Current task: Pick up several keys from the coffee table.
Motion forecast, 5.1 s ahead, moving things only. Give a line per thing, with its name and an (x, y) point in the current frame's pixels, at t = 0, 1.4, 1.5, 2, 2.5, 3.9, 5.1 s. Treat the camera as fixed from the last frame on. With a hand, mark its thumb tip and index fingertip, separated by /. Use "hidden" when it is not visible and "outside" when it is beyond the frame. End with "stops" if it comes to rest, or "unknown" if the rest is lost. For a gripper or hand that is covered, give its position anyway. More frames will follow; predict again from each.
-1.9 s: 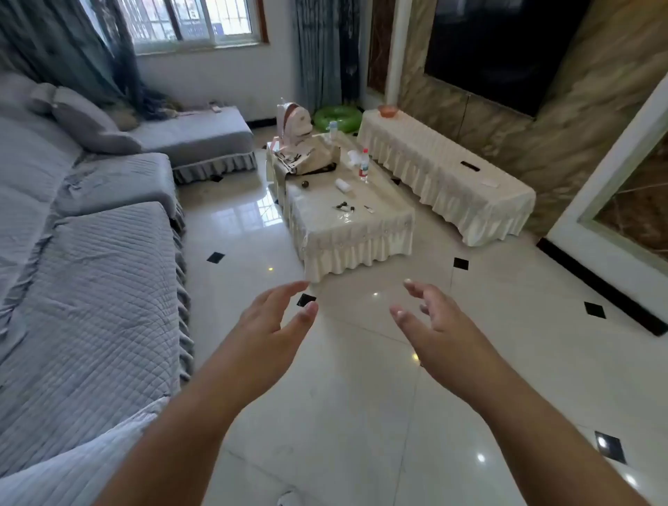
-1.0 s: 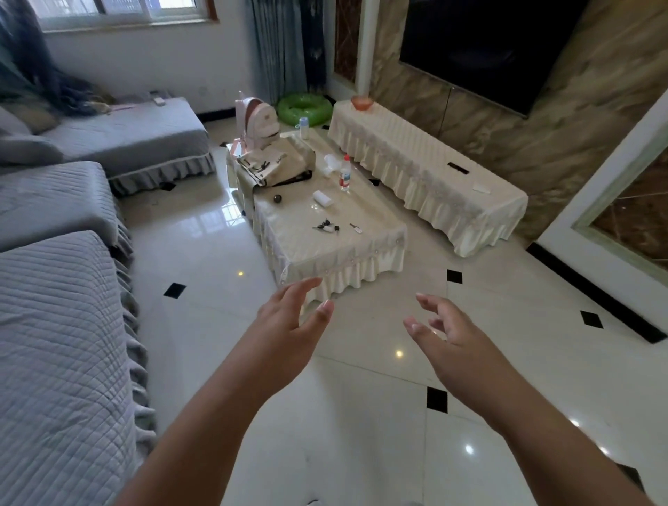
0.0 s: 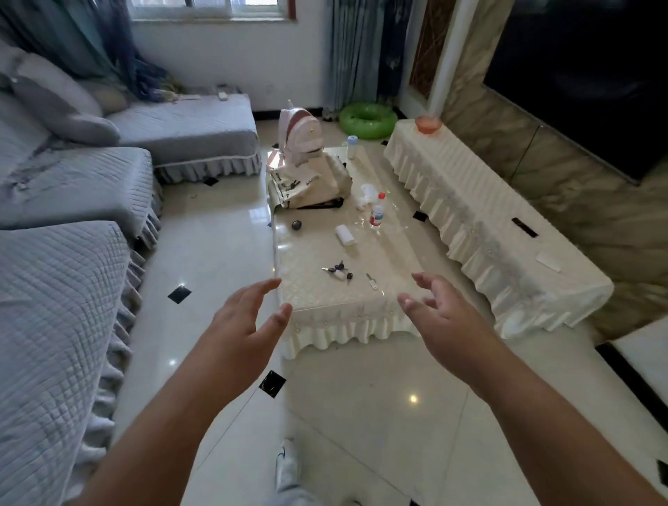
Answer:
bunch of black keys with white tag: (337, 272) (337, 272) (337, 272) (337, 272) (337, 272) (342, 273) (344, 247)
left hand: (286, 305)/(281, 275) (329, 161)/(323, 156) (333, 161)/(325, 156) (356, 165)/(346, 159) (347, 196)/(341, 192) (340, 266)/(338, 266) (343, 244)/(343, 244)
right hand: (404, 292)/(412, 269) (375, 162)/(381, 158) (378, 157)/(382, 154) (394, 161)/(394, 160) (371, 202)/(373, 198) (362, 265)/(363, 260) (356, 257)/(359, 248)

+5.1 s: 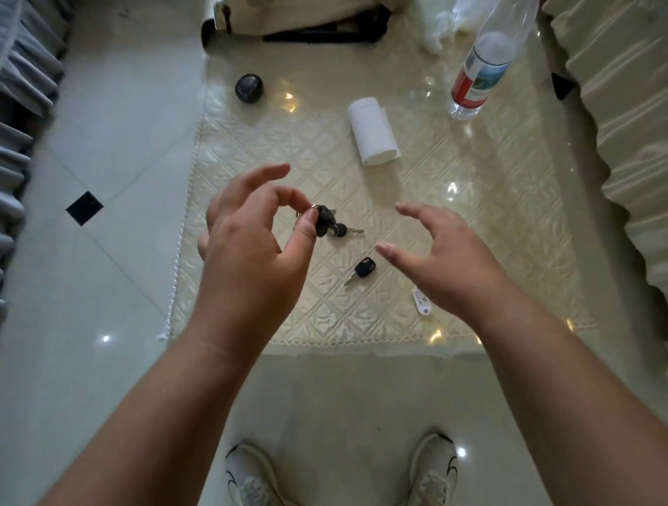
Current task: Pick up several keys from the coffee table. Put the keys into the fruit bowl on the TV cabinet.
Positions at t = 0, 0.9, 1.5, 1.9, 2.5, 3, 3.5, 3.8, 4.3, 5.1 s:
bunch of black keys with white tag: (323, 220) (281, 228) (262, 236) (181, 157) hidden hidden hidden hidden hidden hidden
single black key on a ring: (340, 230) (340, 230) (331, 226) (344, 146) hidden hidden hidden hidden hidden hidden
left hand: (316, 211)/(316, 208) (275, 216)/(272, 216) (256, 224)/(255, 222) (183, 148)/(173, 141) unknown
right hand: (378, 246)/(397, 201) (335, 242)/(342, 229) (334, 232)/(333, 232) (348, 137)/(351, 142) unknown

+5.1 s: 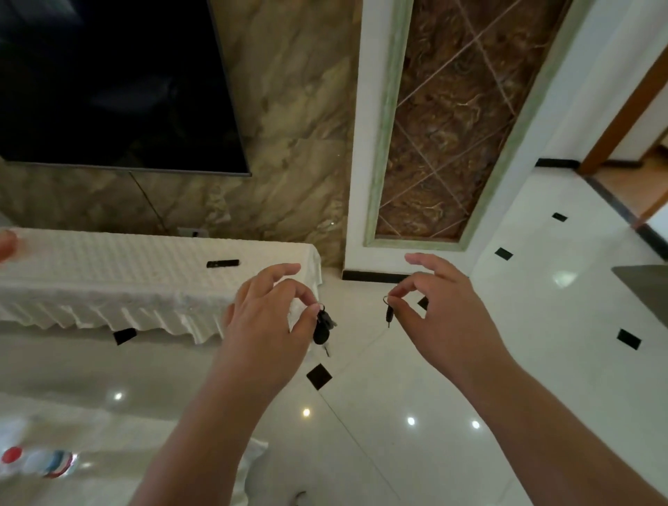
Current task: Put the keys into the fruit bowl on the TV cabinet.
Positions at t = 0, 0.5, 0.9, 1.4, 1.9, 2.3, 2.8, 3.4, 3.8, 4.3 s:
bunch of black keys with white tag: (323, 328) (251, 261) (216, 209) (203, 196) (167, 192) (86, 186) (1, 203) outside outside outside
single black key on a ring: (389, 314) (302, 244) (252, 198) (219, 177) (186, 168) (114, 169) (35, 185) outside outside outside
left hand: (314, 305)/(313, 307) (247, 245)/(246, 246) (209, 200)/(210, 198) (190, 188)/(190, 186) (153, 186)/(152, 185) (75, 184)/(74, 183) outside outside outside outside
right hand: (391, 299)/(391, 297) (305, 230)/(306, 231) (250, 189)/(250, 189) (211, 170)/(212, 170) (180, 163)/(181, 161) (104, 164)/(106, 164) (24, 178)/(27, 178) outside outside outside

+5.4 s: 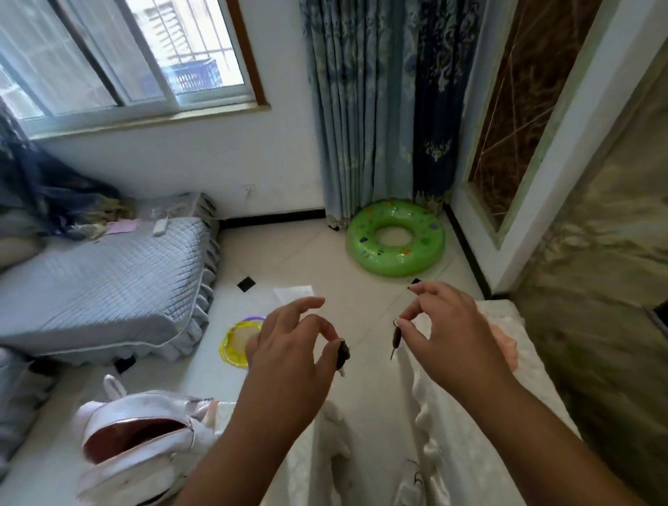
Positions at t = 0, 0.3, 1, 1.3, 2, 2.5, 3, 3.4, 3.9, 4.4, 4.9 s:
bunch of black keys with white tag: (342, 356) (385, 231) (523, 159) (560, 124) (559, 175) (558, 239) (528, 285) (493, 304) (482, 316) stops
single black key on a ring: (397, 338) (414, 233) (553, 215) (592, 210) (575, 266) (545, 318) (494, 346) (465, 362) (475, 351) stops
left hand: (335, 343)/(334, 343) (368, 245)/(366, 241) (507, 174)/(505, 172) (546, 150)/(547, 145) (554, 195)/(554, 192) (547, 252)/(550, 249) (519, 292)/(521, 292) (487, 312)/(488, 311) (476, 323)/(475, 322) (462, 323)/(464, 326) (517, 297)/(516, 291)
right hand: (400, 324)/(404, 324) (421, 216)/(427, 217) (566, 187)/(571, 186) (604, 181)/(608, 182) (586, 241)/(585, 242) (558, 304)/(556, 303) (507, 342)/(506, 343) (476, 353)/(472, 356) (484, 352)/(483, 352) (493, 341)/(497, 342) (518, 313)/(536, 321)

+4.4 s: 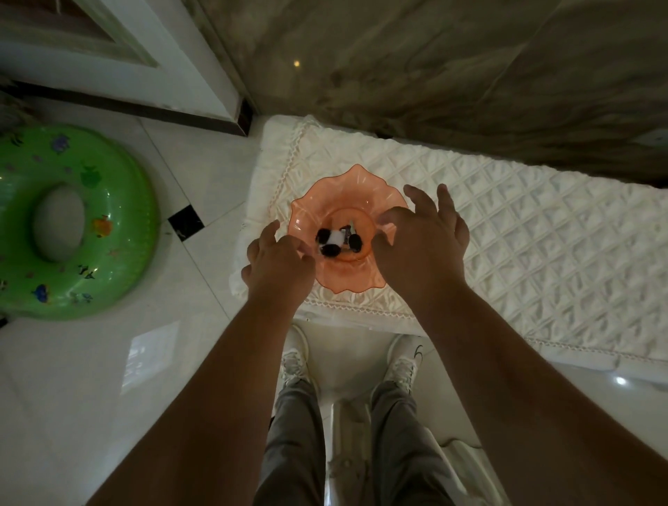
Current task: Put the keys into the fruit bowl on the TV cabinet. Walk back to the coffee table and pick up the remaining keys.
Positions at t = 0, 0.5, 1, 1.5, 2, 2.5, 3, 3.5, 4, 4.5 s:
left hand: (306, 254)/(311, 250) (354, 151)/(311, 125) unknown
right hand: (378, 232)/(377, 218) (403, 179)/(423, 137) unknown

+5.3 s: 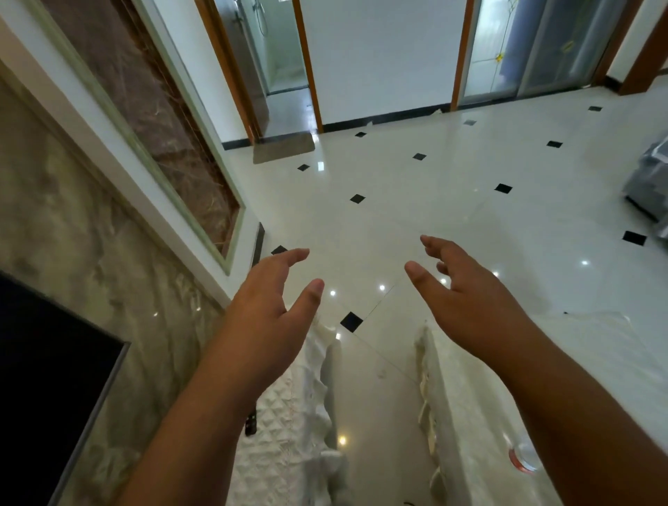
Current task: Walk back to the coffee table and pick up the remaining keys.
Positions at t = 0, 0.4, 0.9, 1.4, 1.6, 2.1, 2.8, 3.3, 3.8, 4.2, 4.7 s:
left hand: (322, 280)/(310, 243) (329, 208)/(324, 184) (292, 148)/(292, 134) (298, 120)/(298, 114) (321, 95)/(319, 88) (385, 66)/(385, 60) (446, 46)/(456, 46) (474, 53)/(485, 50) (539, 43)/(551, 39) (609, 48)/(625, 45) outside
right hand: (410, 262)/(422, 231) (398, 204)/(413, 187) (345, 150)/(362, 140) (341, 121)/(353, 114) (358, 92)/(368, 87) (418, 68)/(430, 66) (480, 57)/(500, 58) (499, 70)/(519, 75) (572, 59)/(593, 63) (642, 65)/(666, 74) outside

